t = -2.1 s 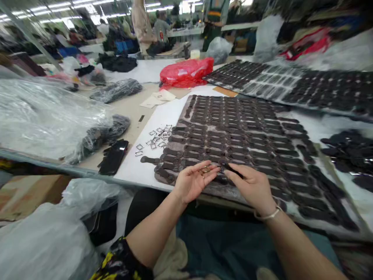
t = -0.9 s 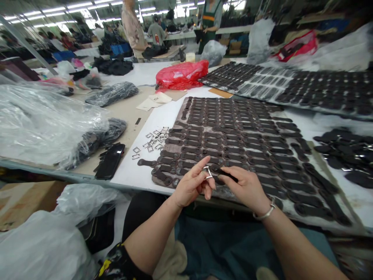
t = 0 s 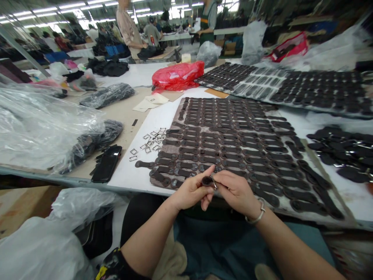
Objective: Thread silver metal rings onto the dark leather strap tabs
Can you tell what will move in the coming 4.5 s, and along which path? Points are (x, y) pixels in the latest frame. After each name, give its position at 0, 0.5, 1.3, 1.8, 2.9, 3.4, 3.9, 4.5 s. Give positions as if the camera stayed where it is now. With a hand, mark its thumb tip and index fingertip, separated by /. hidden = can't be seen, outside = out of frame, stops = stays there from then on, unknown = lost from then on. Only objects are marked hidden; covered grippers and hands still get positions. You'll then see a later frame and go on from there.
dark leather strap tab: (211, 181) (216, 185) (209, 179) (215, 173) (211, 172) (213, 173) (213, 175) (214, 177)
left hand: (214, 188)/(212, 165) (217, 190)/(214, 165) (212, 176)/(215, 172) (218, 187)/(217, 174) (212, 179)/(214, 177) (216, 180)/(217, 177) (208, 176)/(210, 170) (212, 178)/(212, 170)
right hand: (216, 182)/(209, 184) (223, 190)/(221, 159) (211, 199)/(217, 156) (220, 175)/(226, 153) (218, 173)/(214, 168) (219, 173)/(216, 169) (220, 175)/(216, 168) (221, 176)/(215, 171)

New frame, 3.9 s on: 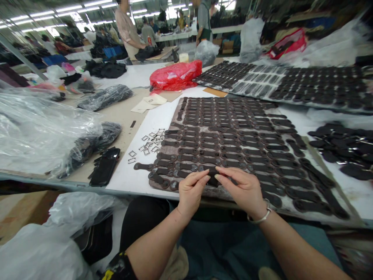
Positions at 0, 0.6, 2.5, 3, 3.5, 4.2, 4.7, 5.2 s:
dark leather strap tab: (213, 177) (214, 178) (213, 182) (211, 181) (209, 180) (212, 181) (216, 184) (211, 180)

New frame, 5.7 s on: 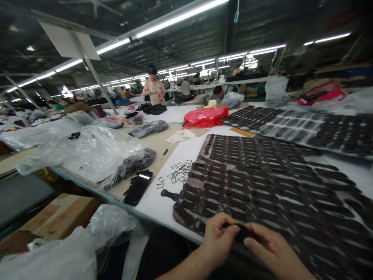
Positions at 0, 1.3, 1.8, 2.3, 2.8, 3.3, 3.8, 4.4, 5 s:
dark leather strap tab: (242, 233) (253, 237) hidden hidden hidden hidden hidden hidden hidden
dark leather strap tab: hidden hidden hidden (244, 230) (242, 227) (242, 236) (265, 238) (250, 218) (252, 229)
silver rectangular metal ring: hidden hidden hidden hidden hidden (173, 177) (207, 185) hidden hidden
left hand: (240, 228)/(241, 232) (251, 243)/(243, 251) (252, 242)/(249, 223) (179, 182)/(179, 180) (175, 182)/(174, 183) (172, 180)/(172, 179) (203, 189)/(204, 185) (242, 217)/(236, 218) (248, 230)/(249, 214)
right hand: (246, 236)/(249, 244) (253, 242)/(247, 224) unknown

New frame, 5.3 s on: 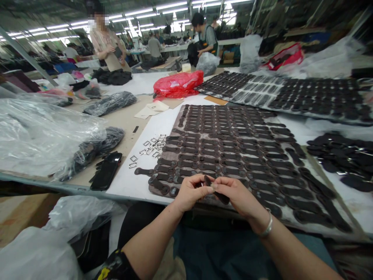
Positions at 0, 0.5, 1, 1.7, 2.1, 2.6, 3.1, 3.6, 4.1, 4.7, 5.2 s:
dark leather strap tab: (216, 190) (215, 185) (225, 175) (216, 177) (211, 177) (213, 176) (214, 178) (214, 182) (217, 189) (211, 186) (211, 184)
silver rectangular metal ring: hidden hidden (207, 178) (200, 172) (203, 173) (209, 173) (212, 177) (217, 183) (220, 191) (212, 186) (210, 184)
left hand: (213, 189)/(214, 182) (213, 184)/(214, 182) (203, 175)/(207, 167) (198, 173)/(198, 166) (201, 173)/(201, 167) (207, 176)/(207, 170) (210, 178)/(213, 178) (216, 189)/(217, 180) (216, 191)/(212, 186) (213, 187)/(208, 181) (214, 184)/(204, 185)
right hand: (212, 185)/(215, 192) (209, 191)/(205, 184) (221, 176)/(218, 172) (219, 180)/(215, 175) (215, 182)/(210, 176) (217, 180)/(210, 174) (215, 181)/(209, 177) (220, 188)/(214, 169) (225, 194)/(216, 165) (220, 188)/(218, 160) (209, 201)/(216, 161)

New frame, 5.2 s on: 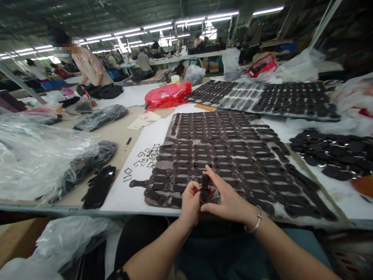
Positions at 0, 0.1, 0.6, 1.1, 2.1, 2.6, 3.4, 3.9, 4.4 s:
dark leather strap tab: (205, 189) (204, 188) (213, 185) (206, 183) (205, 184) (207, 183) (207, 182) (208, 184) (207, 188)
left hand: (208, 189)/(199, 191) (207, 190)/(199, 190) (213, 193)/(214, 187) (207, 188)/(209, 185) (209, 189)/(209, 186) (205, 187)/(204, 179) (206, 187)/(199, 177) (212, 190)/(215, 195) (210, 192)/(213, 196)
right hand: (205, 207)/(207, 166) (205, 203)/(208, 166) (213, 187)/(211, 163) (211, 184)/(207, 177) (210, 184)/(206, 179) (212, 183)/(207, 174) (211, 184)/(211, 171) (211, 183)/(211, 171) (211, 188)/(207, 178)

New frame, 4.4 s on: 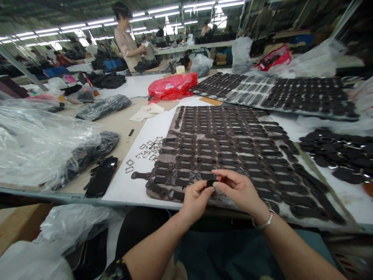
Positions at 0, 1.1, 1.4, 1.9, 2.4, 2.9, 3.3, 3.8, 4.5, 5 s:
dark leather strap tab: (211, 184) (216, 183) (217, 187) (212, 180) (215, 184) (212, 189) (216, 184) (223, 185) hidden hidden
left hand: (214, 188)/(216, 192) (215, 188)/(216, 193) (213, 190)/(213, 198) (210, 185)/(217, 183) (208, 185)/(209, 188) (207, 186)/(209, 188) (209, 185)/(210, 177) (213, 191)/(213, 192) (203, 180)/(207, 179) (140, 157)/(141, 158)
right hand: (215, 184)/(212, 173) (214, 186)/(210, 181) (213, 189)/(210, 187) (218, 181)/(217, 185) (210, 191)/(217, 195) (207, 197)/(210, 196) (213, 186)/(212, 188) (217, 188)/(216, 189) (275, 158)/(272, 154) (216, 180)/(214, 177)

